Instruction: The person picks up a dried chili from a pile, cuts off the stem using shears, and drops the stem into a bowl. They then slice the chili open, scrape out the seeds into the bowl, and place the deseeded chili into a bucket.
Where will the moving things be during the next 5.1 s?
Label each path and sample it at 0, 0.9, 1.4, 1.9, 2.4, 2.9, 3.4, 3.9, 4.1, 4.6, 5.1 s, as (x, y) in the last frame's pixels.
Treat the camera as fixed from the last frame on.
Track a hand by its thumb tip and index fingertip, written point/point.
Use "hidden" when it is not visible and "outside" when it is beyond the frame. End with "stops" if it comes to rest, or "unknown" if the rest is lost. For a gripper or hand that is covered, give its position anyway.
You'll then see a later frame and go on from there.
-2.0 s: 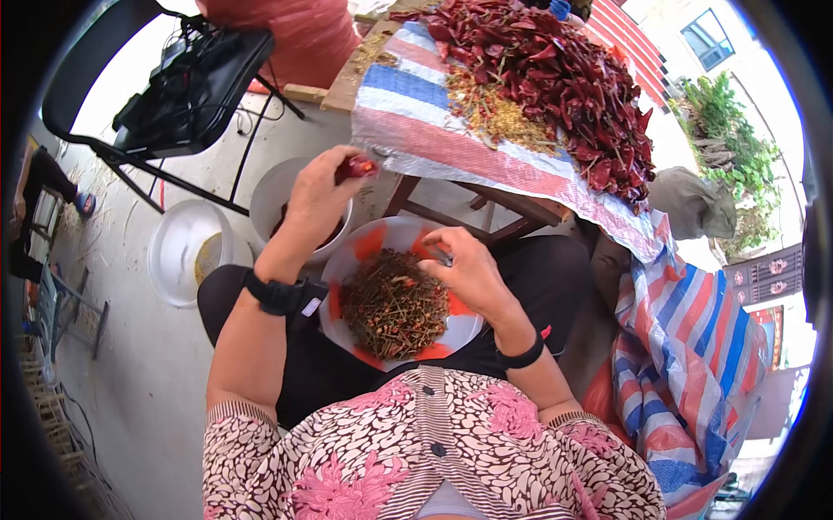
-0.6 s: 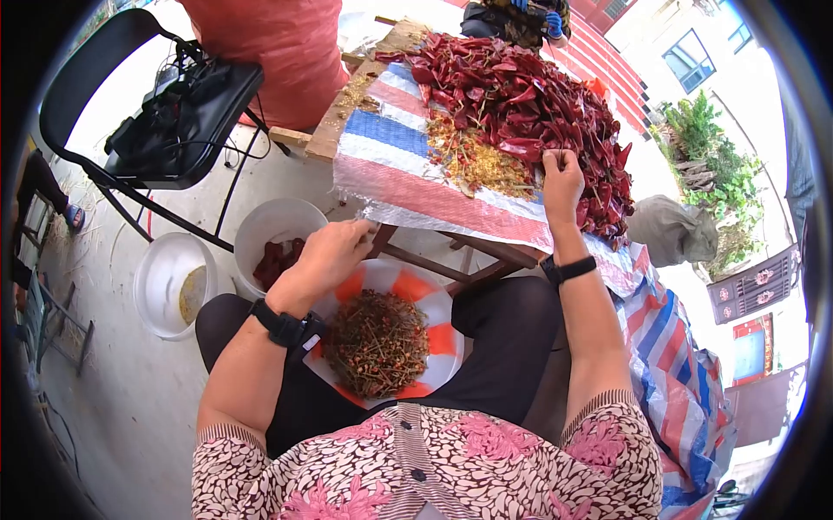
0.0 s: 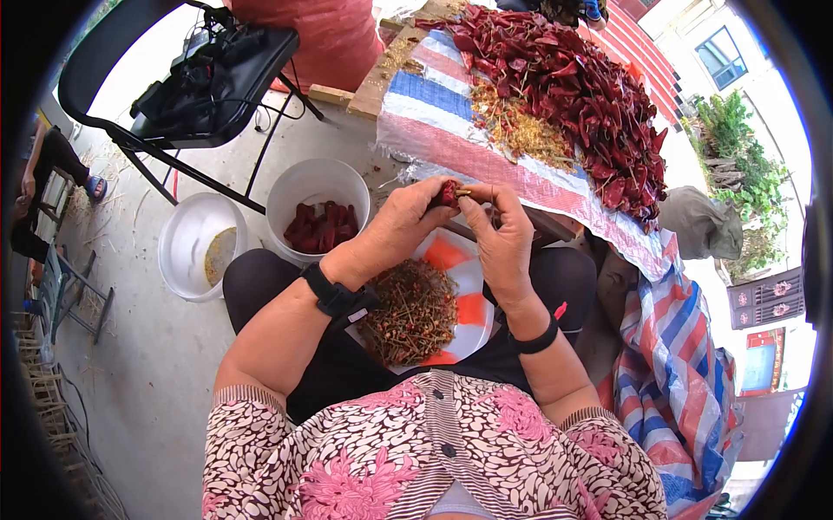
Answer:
small metal shears: (492, 214) (494, 220) (494, 229) (453, 258) (524, 169) (552, 107) (508, 185) (478, 216) (473, 222) (476, 213) (486, 216)
dried red chili: (446, 195) (459, 219) (456, 226) (416, 221) hidden hidden hidden hidden hidden hidden hidden
dried red chili: hidden hidden hidden hidden hidden hidden (457, 186) (441, 201) (436, 196) (436, 190) (450, 211)
left hand: (455, 214)/(459, 187) (469, 235)/(466, 234) (462, 243)/(458, 234) (406, 232)/(394, 229) (357, 227)/(356, 194) (368, 229)/(366, 215) (451, 211)/(455, 156) (448, 218)/(459, 181) (440, 205)/(445, 168) (441, 204)/(440, 178) (458, 222)/(456, 215)
right hand: (462, 203)/(468, 195) (474, 195)/(474, 199) (476, 203)/(474, 207) (431, 251)/(437, 241) (512, 170)/(520, 171) (545, 108)/(555, 105) (488, 174)/(487, 175) (454, 195)/(449, 186) (457, 196)/(453, 183) (454, 191)/(454, 188) (467, 194)/(468, 202)

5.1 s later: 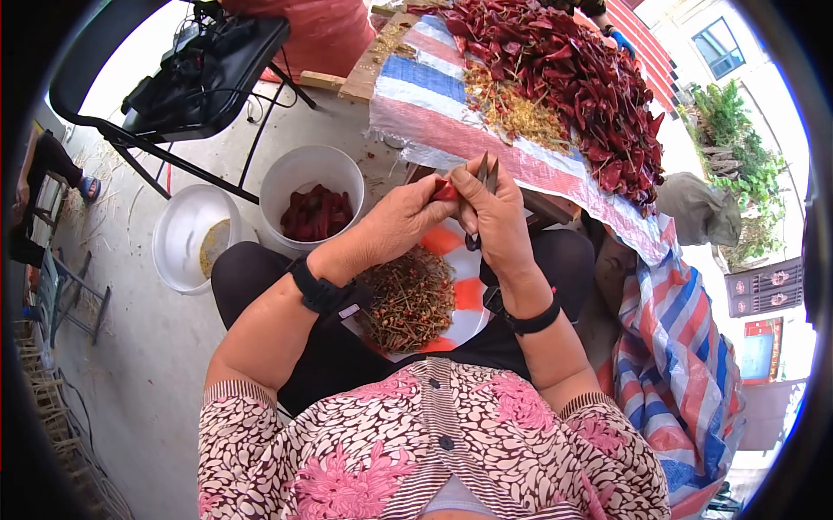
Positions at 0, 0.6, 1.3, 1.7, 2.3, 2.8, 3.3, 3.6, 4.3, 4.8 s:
small metal shears: (482, 195) (476, 249) (478, 220) (460, 218) (478, 224) (472, 224) (524, 203) (503, 249) (478, 255) (471, 257)
dried red chili: (445, 191) (434, 202) (433, 198) (430, 202) (447, 202) (449, 205) (466, 256) (444, 229) (449, 241) (452, 246)
left hand: (454, 202)/(451, 195) (446, 224)/(456, 191) (430, 212)/(432, 186) (429, 216)/(429, 199) (440, 214)/(445, 201) (438, 216)/(442, 206) (455, 258)/(465, 251) (435, 223)/(446, 223) (442, 232)/(444, 232) (451, 244)/(454, 248)
right hand: (462, 173)/(464, 181) (458, 241)/(471, 243) (476, 234)/(479, 203) (457, 234)/(468, 219) (463, 232)/(467, 219) (467, 227)/(458, 240) (527, 199)/(506, 197) (488, 258)/(493, 246) (473, 269)/(480, 247) (470, 264)/(458, 267)

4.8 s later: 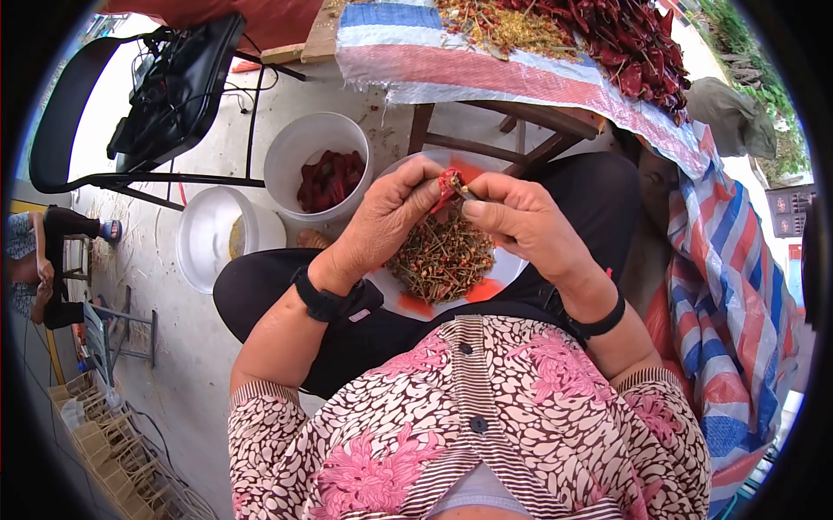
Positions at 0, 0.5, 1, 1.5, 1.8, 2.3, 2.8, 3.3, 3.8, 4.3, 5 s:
small metal shears: (470, 195) (506, 194) (476, 197) (493, 199) (486, 202) (481, 221) (485, 228) (507, 246) (510, 238) (482, 225) (496, 224)
dried red chili: (446, 186) (437, 181) (442, 201) (443, 198) (446, 206) (446, 223) (449, 230) (446, 250) (440, 227) (435, 216) (446, 216)
left hand: (443, 185)/(451, 188) (425, 171)/(435, 182) (437, 187)/(444, 198) (433, 186)/(443, 196) (439, 190)/(444, 203) (443, 209)/(456, 219) (447, 219)/(458, 217) (444, 238)/(455, 240) (434, 233)/(439, 213) (435, 217)/(428, 208) (443, 221)/(444, 203)
right hand: (469, 204)/(458, 210) (481, 215)/(493, 189) (477, 216)/(481, 181) (489, 219)/(494, 185) (486, 219)/(490, 189) (480, 237)/(464, 222) (477, 239)/(480, 221) (512, 235)/(485, 253) (463, 246)/(465, 227) (458, 232)/(461, 206) (460, 231)/(466, 211)

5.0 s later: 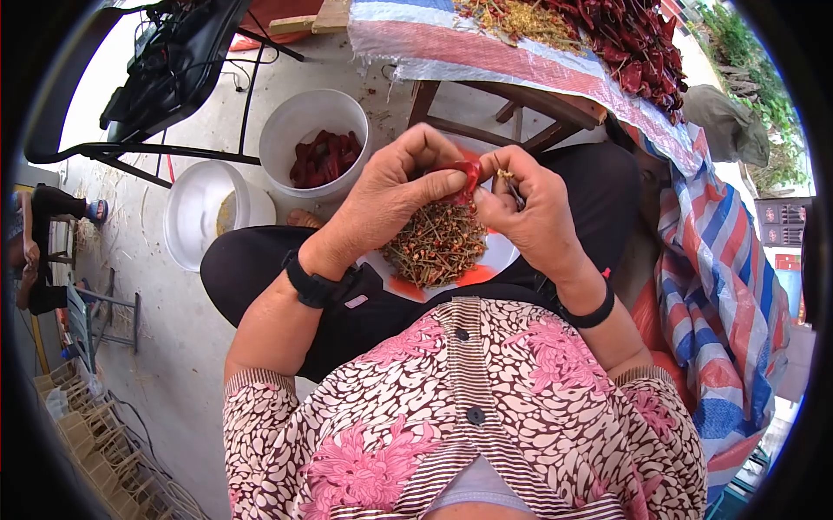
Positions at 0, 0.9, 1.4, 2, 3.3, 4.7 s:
small metal shears: (512, 190) (522, 168) (505, 176) (482, 186) (495, 212) hidden
dried red chili: (462, 178) (457, 183) (444, 157) (448, 174) (464, 213) (459, 233)
left hand: (462, 181)/(461, 165) (470, 191)/(470, 184) (440, 160)/(438, 147) (455, 185)/(446, 168) (457, 203)/(457, 201) (470, 239)/(463, 235)
right hand: (475, 196)/(481, 177) (483, 193)/(487, 183) (495, 189)/(499, 190) (482, 193)/(478, 205) (503, 202)/(488, 219) (477, 235)/(487, 226)

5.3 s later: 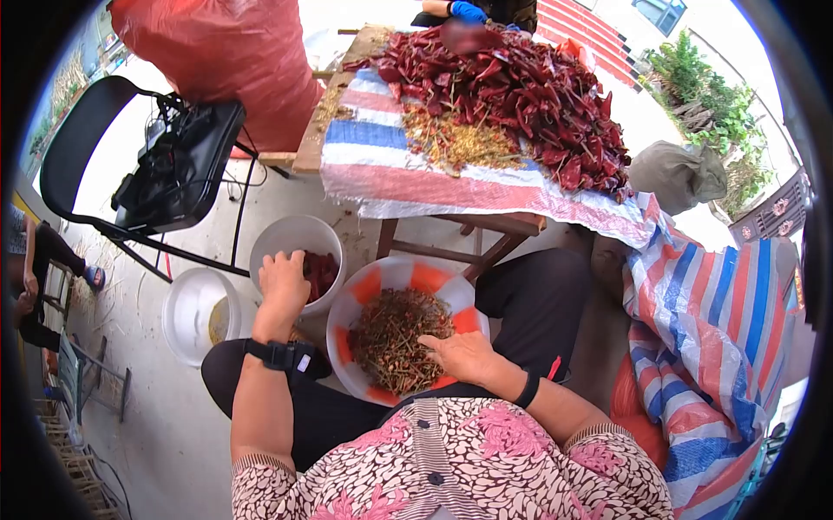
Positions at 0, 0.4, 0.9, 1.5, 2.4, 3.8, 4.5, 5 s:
small metal shears: hidden hidden hidden (580, 155) (490, 150) (391, 309) (411, 290) (416, 293)
dried red chili: hidden hidden hidden (567, 142) (412, 282) (378, 329) (390, 299) (392, 291)
left hand: (300, 275)/(298, 257) (337, 292)/(335, 278) (362, 292)/(361, 272) (374, 257)/(375, 243) (410, 234)/(408, 226) (338, 281)/(337, 273) (395, 320)/(385, 279) (399, 310)/(396, 286)
right hand: (433, 358)/(434, 344) (446, 337)/(444, 330) (566, 180)/(578, 189) (568, 147)/(568, 148) (477, 143)/(474, 150) (392, 313)/(393, 308) (399, 299)/(400, 296) (398, 288)/(397, 285)

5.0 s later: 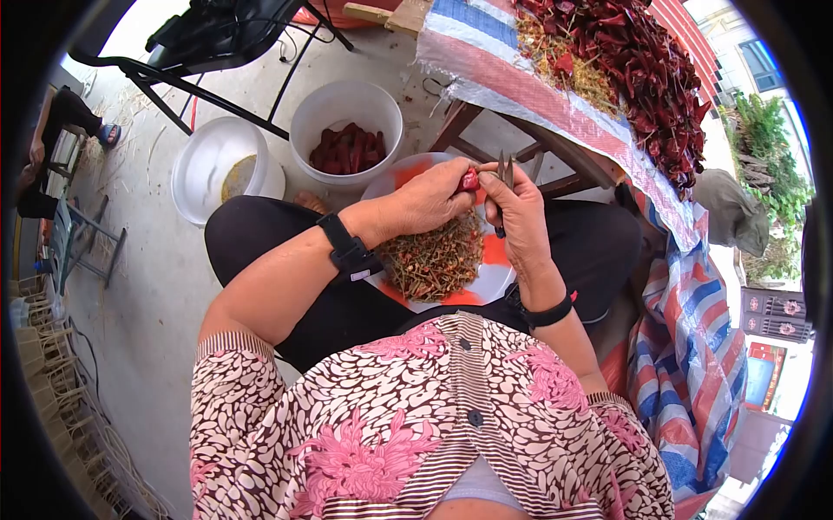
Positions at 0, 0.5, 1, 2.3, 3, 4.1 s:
small metal shears: (504, 190) (516, 193) (513, 208) hidden (420, 227) (518, 211)
dried red chili: (469, 181) (481, 185) (482, 203) hidden hidden hidden
bunch of red chili scraps: hidden hidden hidden hidden (400, 231) (442, 190)
left hand: (473, 203)/(476, 176) (482, 195)/(475, 202) (484, 214)/(484, 217) (385, 137)/(385, 112) (370, 159)/(369, 148) (431, 153)/(477, 176)
right hand: (485, 177)/(483, 174) (494, 177)/(498, 179) (504, 181)/(494, 191) (391, 247)/(385, 244) (403, 227)/(399, 235) (498, 203)/(487, 201)

